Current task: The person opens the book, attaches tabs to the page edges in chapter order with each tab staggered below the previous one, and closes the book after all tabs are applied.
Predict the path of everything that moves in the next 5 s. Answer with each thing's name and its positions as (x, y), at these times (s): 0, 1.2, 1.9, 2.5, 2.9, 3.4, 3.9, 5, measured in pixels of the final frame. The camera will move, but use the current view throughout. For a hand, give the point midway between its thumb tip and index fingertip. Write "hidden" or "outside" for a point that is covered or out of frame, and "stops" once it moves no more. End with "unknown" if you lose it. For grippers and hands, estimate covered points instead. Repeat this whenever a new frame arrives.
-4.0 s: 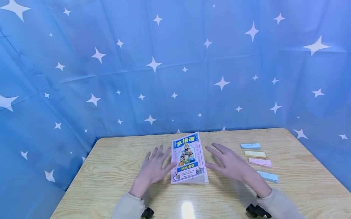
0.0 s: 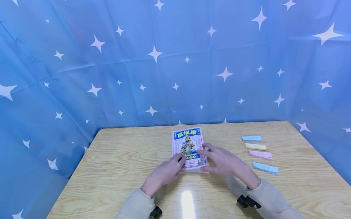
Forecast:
pink illustrated book: (189, 149) (189, 148) (189, 148) (189, 147) (189, 147) (188, 149) (186, 150) (182, 151)
right hand: (203, 160) (202, 155) (203, 148) (208, 147) (206, 146) (201, 144) (191, 142) (180, 153)

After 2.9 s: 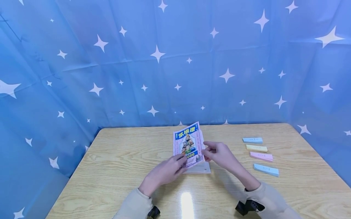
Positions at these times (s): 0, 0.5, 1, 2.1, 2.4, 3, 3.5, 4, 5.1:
pink illustrated book: (190, 148) (189, 149) (187, 150) (184, 151) (182, 150) (178, 151) stops
left hand: (193, 164) (193, 152) (190, 139) (170, 139) (166, 143) (164, 150) (169, 155) (170, 158) (170, 158)
right hand: (207, 147) (202, 144) (193, 143) (181, 153) (179, 157) (176, 160) (176, 162) (176, 161) (177, 138)

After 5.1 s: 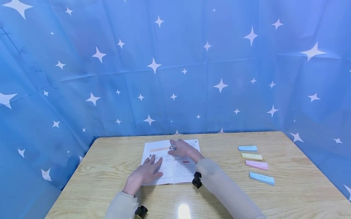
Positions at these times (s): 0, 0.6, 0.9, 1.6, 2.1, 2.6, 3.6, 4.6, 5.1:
right hand: (173, 146) (173, 146) (173, 147) (174, 156) (176, 170) (179, 179) (178, 193) (184, 167) (198, 153)

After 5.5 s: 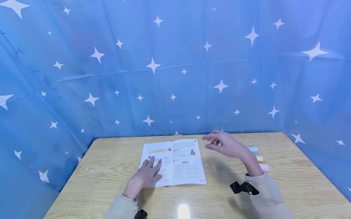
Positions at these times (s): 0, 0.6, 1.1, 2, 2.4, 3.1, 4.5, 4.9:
blue sticky tab pad: (251, 150) (251, 150) (251, 150) (251, 150) (248, 149) (248, 147) (225, 136) (216, 137)
right hand: (209, 143) (225, 135) (238, 134) (249, 147) (251, 151) (250, 149) (228, 138) (219, 139)

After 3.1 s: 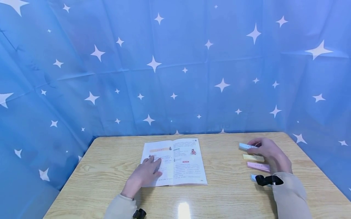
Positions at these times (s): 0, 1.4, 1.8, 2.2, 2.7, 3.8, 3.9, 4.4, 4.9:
blue sticky tab pad: (249, 147) (226, 136) (217, 137) (205, 141) (195, 148) (191, 147) (190, 147) (186, 146) (176, 142)
left hand: (165, 166) (175, 152) (181, 149) (190, 146) (196, 149) (193, 151) (193, 151) (190, 149) (182, 144)
right hand: (251, 149) (229, 138) (220, 139) (210, 143) (201, 148) (201, 146) (201, 147) (203, 145) (204, 143)

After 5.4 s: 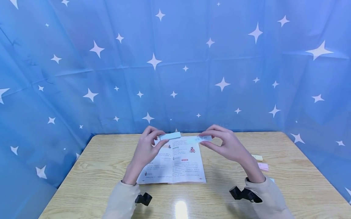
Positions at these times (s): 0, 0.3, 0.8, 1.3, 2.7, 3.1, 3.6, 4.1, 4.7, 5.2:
blue sticky tab pad: (169, 136) (164, 136) (155, 136) (144, 136) (126, 146) (123, 148) stops
single blue labeled tab: (200, 139) (200, 139) (200, 139) (200, 140) (199, 139) (199, 140) (198, 140) (199, 138) (199, 133) (200, 129)
left hand: (171, 138) (166, 138) (158, 138) (145, 138) (124, 148) (122, 151) (121, 151) (121, 145) (142, 138) (156, 139)
right hand: (206, 141) (206, 141) (206, 141) (206, 141) (205, 142) (205, 142) (204, 142) (204, 140) (205, 134) (205, 130)

